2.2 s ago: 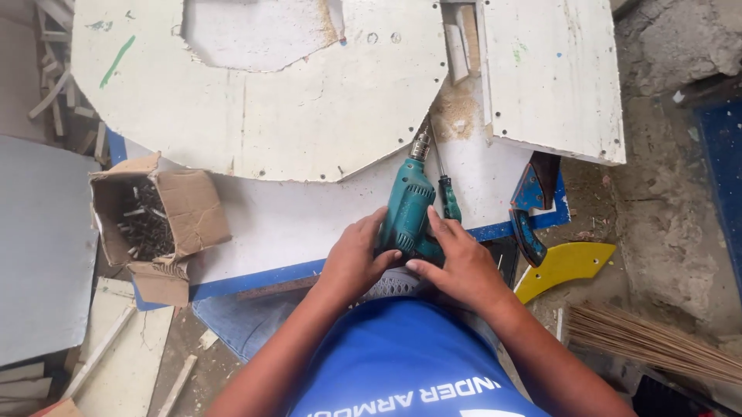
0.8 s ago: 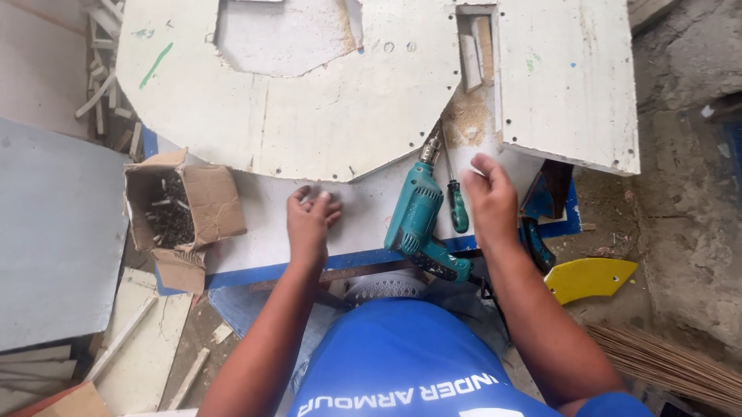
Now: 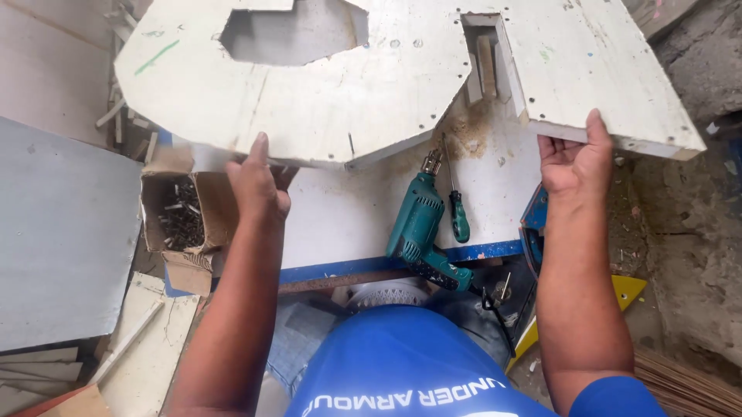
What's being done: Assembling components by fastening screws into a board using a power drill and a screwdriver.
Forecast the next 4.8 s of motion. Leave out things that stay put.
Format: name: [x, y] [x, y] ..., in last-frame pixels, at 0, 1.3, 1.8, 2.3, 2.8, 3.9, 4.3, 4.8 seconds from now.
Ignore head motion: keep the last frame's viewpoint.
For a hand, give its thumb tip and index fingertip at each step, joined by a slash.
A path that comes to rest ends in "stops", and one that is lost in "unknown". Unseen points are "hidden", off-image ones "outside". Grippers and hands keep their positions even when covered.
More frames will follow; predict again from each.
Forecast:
large white cut-out letter board: [388, 81] [397, 45] [387, 70] [374, 71] [372, 74] [366, 23] [378, 73] [391, 87]
short white wood block: hidden [360, 145] [361, 150] [293, 146] [215, 142] [203, 59] [229, 128] [259, 165]
left hand: [258, 139]/[252, 152] [229, 70]/[246, 82] [247, 107]/[250, 117] [336, 125]/[337, 106] [201, 143]/[214, 128] [201, 63]/[211, 56] [234, 127]/[235, 111] [256, 163]/[261, 162]
right hand: [597, 108]/[583, 111] [382, 164]/[382, 144] [371, 146]/[361, 139] [377, 103]/[348, 132] [408, 105]/[373, 130] [429, 42]/[404, 58] [409, 118]/[389, 120] [397, 151]/[386, 154]

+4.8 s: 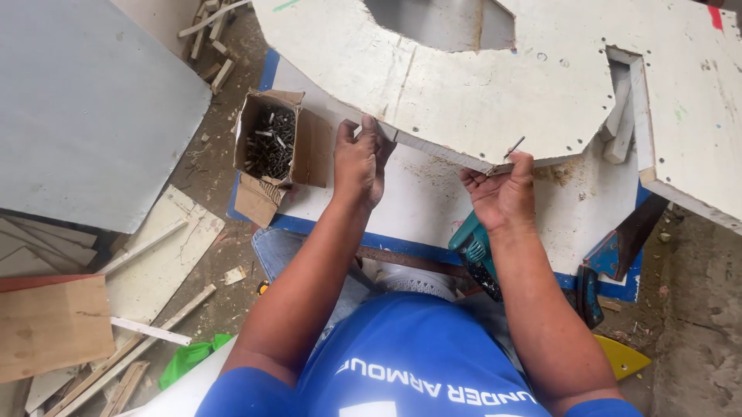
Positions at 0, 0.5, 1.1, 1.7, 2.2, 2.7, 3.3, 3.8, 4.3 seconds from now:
large white cut-out letter board: [527, 87] [527, 88] [527, 90] [522, 94] [528, 92] [530, 98] [543, 65] [533, 88] [533, 77]
teal power drill: [472, 241] [472, 241] [472, 241] [472, 241] [472, 241] [472, 241] [472, 241] [472, 241] [491, 221]
short white wood block: [365, 120] [364, 120] [367, 117] [365, 127] [366, 126] [360, 141] [408, 166] [418, 185] [415, 161]
left hand: [366, 117]/[365, 119] [366, 119]/[366, 118] [379, 116]/[372, 99] [382, 127]/[374, 105] [390, 136]/[381, 117] [386, 116]/[375, 122] [428, 149]/[413, 149] [447, 163]/[421, 174] [447, 144]/[418, 156]
right hand: [511, 150]/[492, 150] [510, 153]/[491, 152] [514, 151]/[495, 151] [512, 158]/[494, 155] [507, 160]/[489, 160] [535, 145]/[531, 139] [573, 122]/[587, 105] [573, 161]/[591, 158] [467, 271]/[506, 224]

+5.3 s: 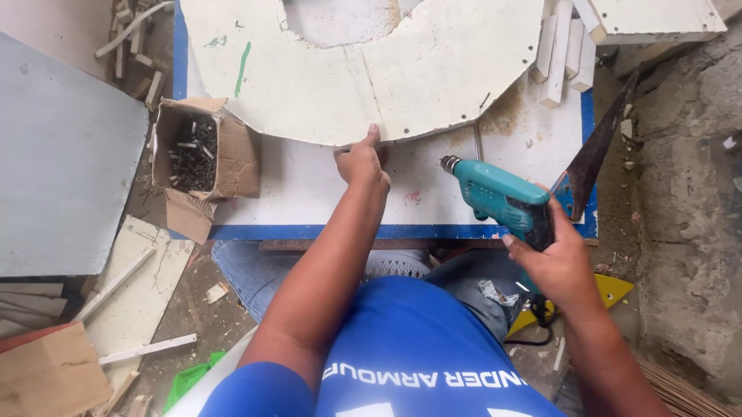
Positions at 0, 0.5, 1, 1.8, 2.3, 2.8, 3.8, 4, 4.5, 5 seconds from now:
large white cut-out letter board: [446, 41] [441, 44] [453, 49] [451, 50] [452, 57] [435, 58] [414, 70] [414, 70] [425, 75] [424, 71]
teal power drill: [501, 197] [481, 158] [458, 177] [457, 181] [458, 181] [466, 177] [492, 153] [497, 151] [465, 185] [410, 234]
left hand: [373, 132]/[348, 147] [375, 127]/[328, 144] [346, 133]/[326, 145] [348, 135]/[331, 149] [345, 139]/[337, 147] [330, 142]/[338, 146] [313, 155]/[301, 150] [332, 150]/[309, 147] [341, 139]/[304, 145] [336, 141]/[302, 147]
right hand: [506, 240]/[534, 190] [492, 194]/[516, 143] [471, 224]/[500, 177] [470, 225]/[499, 180] [470, 226]/[499, 180] [470, 221]/[500, 176] [495, 193]/[510, 149] [498, 195]/[514, 155] [483, 231]/[503, 185] [443, 261]/[427, 240]

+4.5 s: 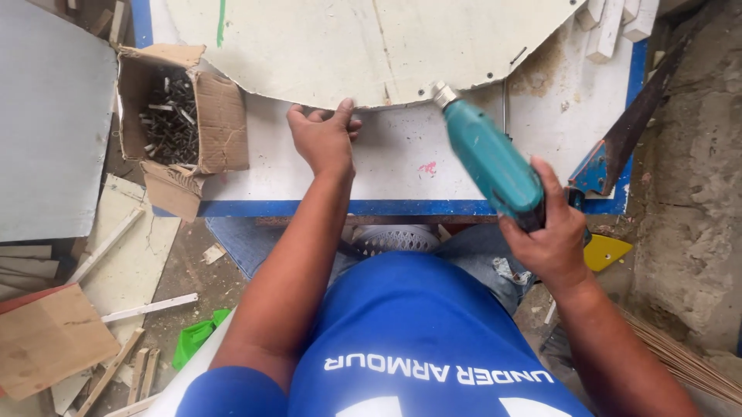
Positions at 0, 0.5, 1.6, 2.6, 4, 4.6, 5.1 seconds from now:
large white cut-out letter board: [452, 17] [451, 12] [450, 3] outside outside stops
teal power drill: [492, 159] [426, 214] [565, 145] [543, 148] stops
short white wood block: hidden hidden hidden [354, 97] [367, 100] stops
left hand: [347, 98]/[302, 104] [340, 101]/[300, 106] [340, 101]/[305, 104] [338, 88]/[301, 91] [341, 90]/[307, 89] [339, 91]/[307, 91] [341, 90]/[316, 94]
right hand: [508, 213]/[540, 164] [462, 244]/[447, 224] [546, 208]/[597, 157] [445, 99]/[431, 105] [429, 76]/[409, 87] [424, 75]/[406, 87] [422, 77]/[406, 83]

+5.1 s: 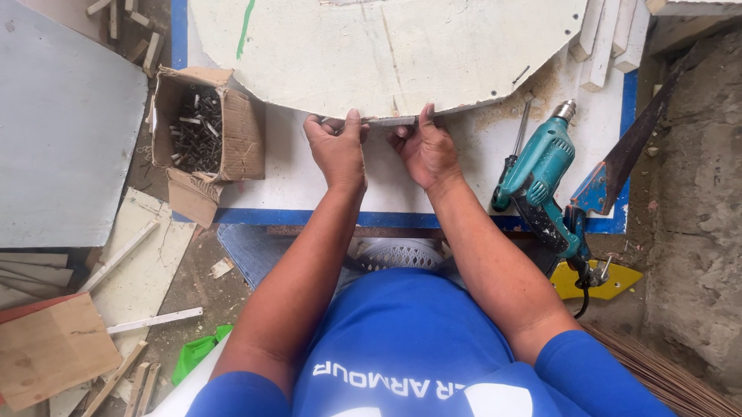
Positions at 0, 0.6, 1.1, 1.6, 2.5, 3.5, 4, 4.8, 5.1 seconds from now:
large white cut-out letter board: [458, 27] [457, 26] [456, 27] [454, 27] [454, 26] outside outside outside outside
short white wood block: [377, 122] [376, 121] [377, 121] [375, 120] [379, 125] [365, 73] [354, 43] [362, 122] [370, 122]
white wood block with tan edge: hidden hidden hidden hidden hidden [609, 5] outside [618, 16] [610, 25]
left hand: [352, 110]/[329, 114] [352, 111]/[324, 113] [351, 111]/[324, 112] [351, 113]/[326, 114] [354, 118]/[327, 120] [328, 51]/[302, 56] [312, 11]/[282, 7] [340, 110]/[321, 118] [342, 113]/[323, 115]
right hand: [427, 100]/[412, 105] [408, 120]/[416, 107] [401, 119]/[412, 110] [412, 113]/[416, 113] [423, 136]/[419, 112] [588, 46]/[596, 29] [588, 24]/outside [577, 44]/[599, 22] [414, 123]/[404, 108]

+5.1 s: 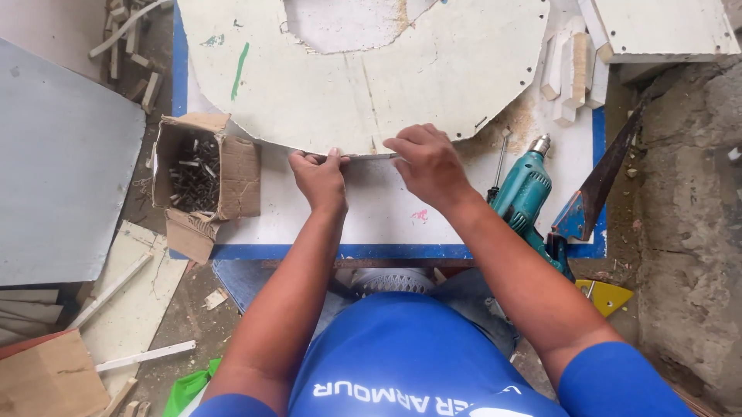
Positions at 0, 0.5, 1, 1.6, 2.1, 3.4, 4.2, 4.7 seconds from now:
large white cut-out letter board: [446, 49] [437, 50] [430, 51] [432, 55] [433, 61] stops
left hand: [333, 148]/[315, 151] [333, 154]/[310, 152] [328, 141]/[321, 152] [328, 142]/[318, 150] [328, 141]/[318, 149] [345, 162]/[350, 126] [347, 165]/[342, 128] [333, 162]/[305, 152]
right hand: [401, 158]/[390, 145] [388, 157]/[382, 149] [383, 158]/[385, 152] [377, 157]/[383, 152] [377, 153]/[385, 156] [385, 151]/[385, 155] [378, 154]/[379, 143] [379, 154]/[374, 142]

